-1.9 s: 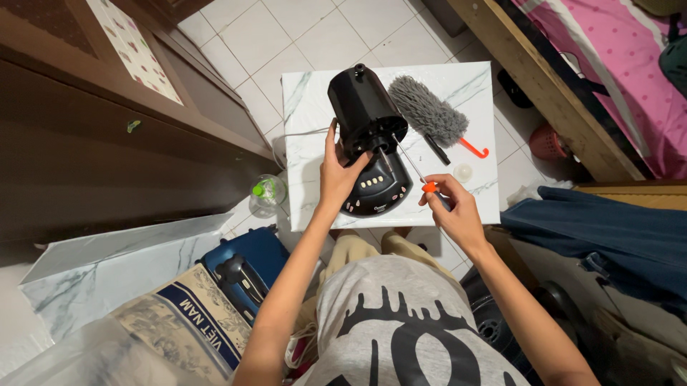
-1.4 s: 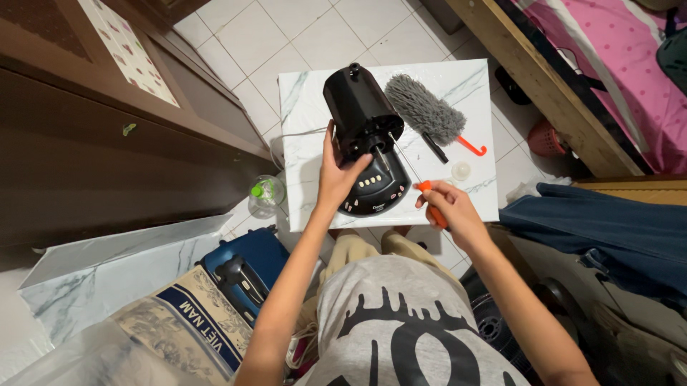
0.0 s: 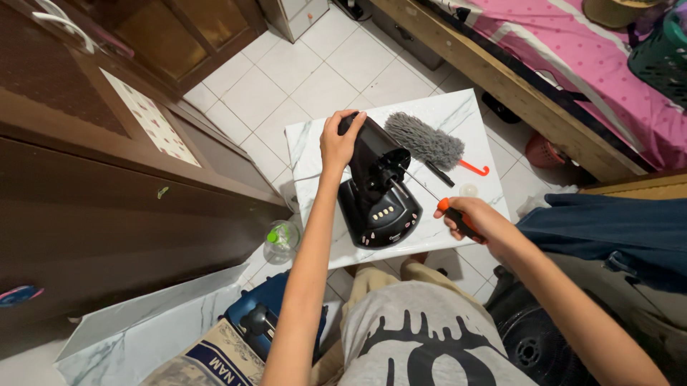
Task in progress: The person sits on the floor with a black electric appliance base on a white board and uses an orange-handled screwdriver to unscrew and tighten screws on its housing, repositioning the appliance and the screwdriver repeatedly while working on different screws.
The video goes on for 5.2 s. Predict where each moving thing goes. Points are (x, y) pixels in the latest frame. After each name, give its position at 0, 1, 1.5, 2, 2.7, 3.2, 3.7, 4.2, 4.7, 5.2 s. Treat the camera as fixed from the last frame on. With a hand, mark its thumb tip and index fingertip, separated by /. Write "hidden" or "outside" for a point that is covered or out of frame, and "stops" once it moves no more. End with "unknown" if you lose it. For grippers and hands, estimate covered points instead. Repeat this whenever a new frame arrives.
right hand: (446, 200)/(433, 215) (438, 214)/(450, 210) (440, 209)/(442, 217) (444, 202)/(439, 222) (442, 203)/(441, 215) (442, 196)/(438, 220) (437, 206)/(449, 213) (438, 205)/(440, 208) (450, 191)/(450, 214) (448, 203)/(454, 196)

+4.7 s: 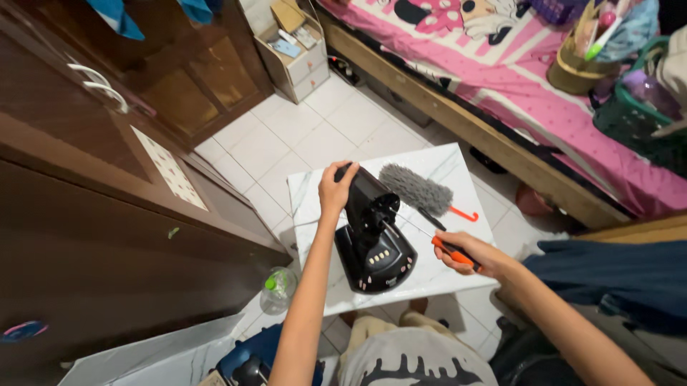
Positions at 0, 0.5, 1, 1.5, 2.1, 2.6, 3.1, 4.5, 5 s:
right hand: (440, 233)/(442, 256) (439, 245)/(444, 238) (432, 242)/(433, 258) (427, 246)/(441, 253) (434, 244)/(448, 240) (430, 244)/(445, 243) (424, 236)/(439, 258) (436, 243)/(450, 244) (445, 241)/(450, 233)

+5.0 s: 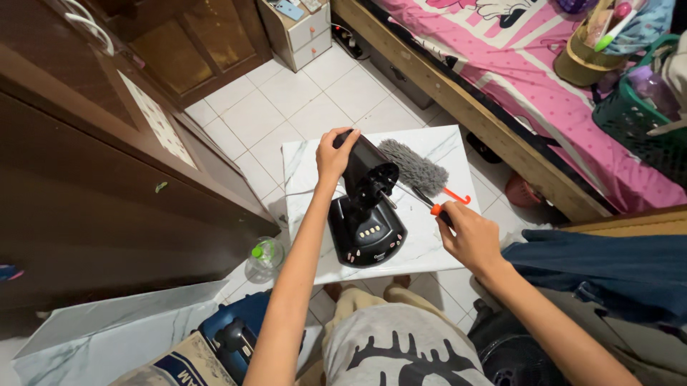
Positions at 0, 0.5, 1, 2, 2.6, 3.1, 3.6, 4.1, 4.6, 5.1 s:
orange-handled screwdriver: (436, 209) (432, 216) (432, 219) (429, 221) (429, 221) (434, 215) (439, 208) (429, 217) (427, 223) (424, 226)
right hand: (439, 218)/(444, 211) (435, 214)/(428, 226) (437, 208)/(433, 232) (433, 216)/(429, 232) (431, 215)/(421, 232) (428, 221)/(438, 216) (434, 219)/(441, 219) (432, 215)/(426, 229) (431, 217)/(425, 236) (429, 220)/(415, 236)

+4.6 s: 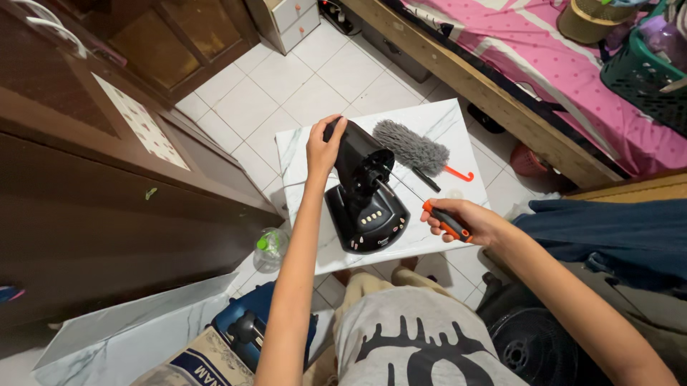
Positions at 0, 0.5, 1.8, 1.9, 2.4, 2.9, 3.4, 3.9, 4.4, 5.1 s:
right hand: (432, 200)/(427, 219) (430, 203)/(417, 221) (430, 205)/(422, 213) (433, 201)/(425, 217) (429, 208)/(444, 205) (434, 203)/(442, 202) (437, 200)/(433, 209) (426, 203)/(427, 214) (435, 204)/(444, 198) (438, 206)/(444, 202)

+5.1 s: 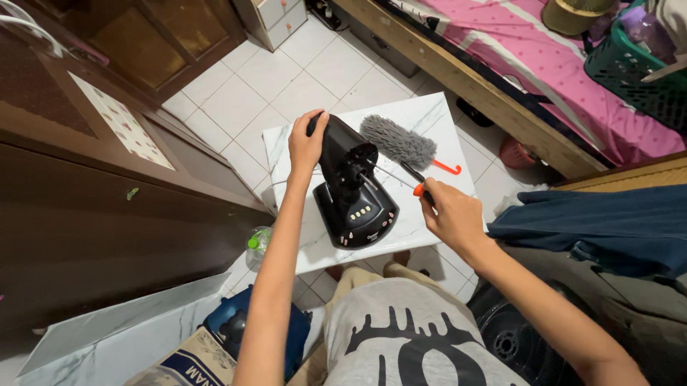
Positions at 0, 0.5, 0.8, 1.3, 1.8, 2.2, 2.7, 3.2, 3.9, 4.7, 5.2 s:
left hand: (325, 114)/(322, 110) (368, 167)/(369, 165) (367, 162)/(368, 162) (368, 165)/(368, 162) (365, 162)/(370, 163) (369, 161)/(371, 159) (368, 162)/(370, 159) (364, 163)/(371, 163) (365, 163)/(367, 162) (365, 148)/(380, 150) (364, 166)/(370, 165)

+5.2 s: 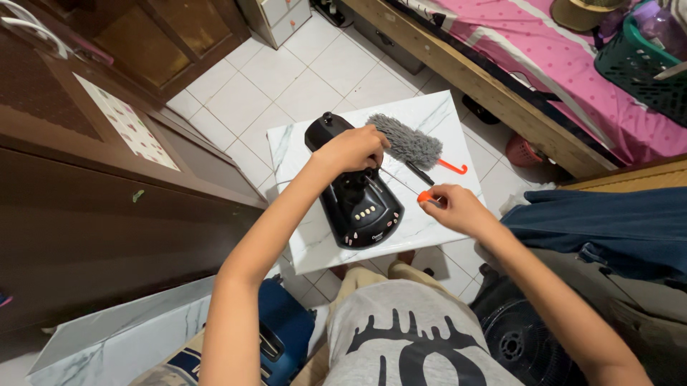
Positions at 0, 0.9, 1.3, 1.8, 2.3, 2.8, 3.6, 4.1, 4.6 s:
left hand: (370, 166)/(375, 166) (389, 141)/(380, 153) (389, 137)/(382, 153) (381, 157)/(381, 158) (371, 164)/(376, 163) (379, 160)/(377, 160) (369, 154)/(378, 164) (371, 163)/(379, 163) (373, 158)/(378, 158)
right hand: (424, 207)/(427, 203) (426, 205)/(430, 206) (424, 200)/(430, 197) (429, 203)/(438, 186) (425, 205)/(432, 193) (424, 206)/(430, 203) (425, 205)/(434, 181) (424, 201)/(436, 195) (427, 203)/(440, 192)

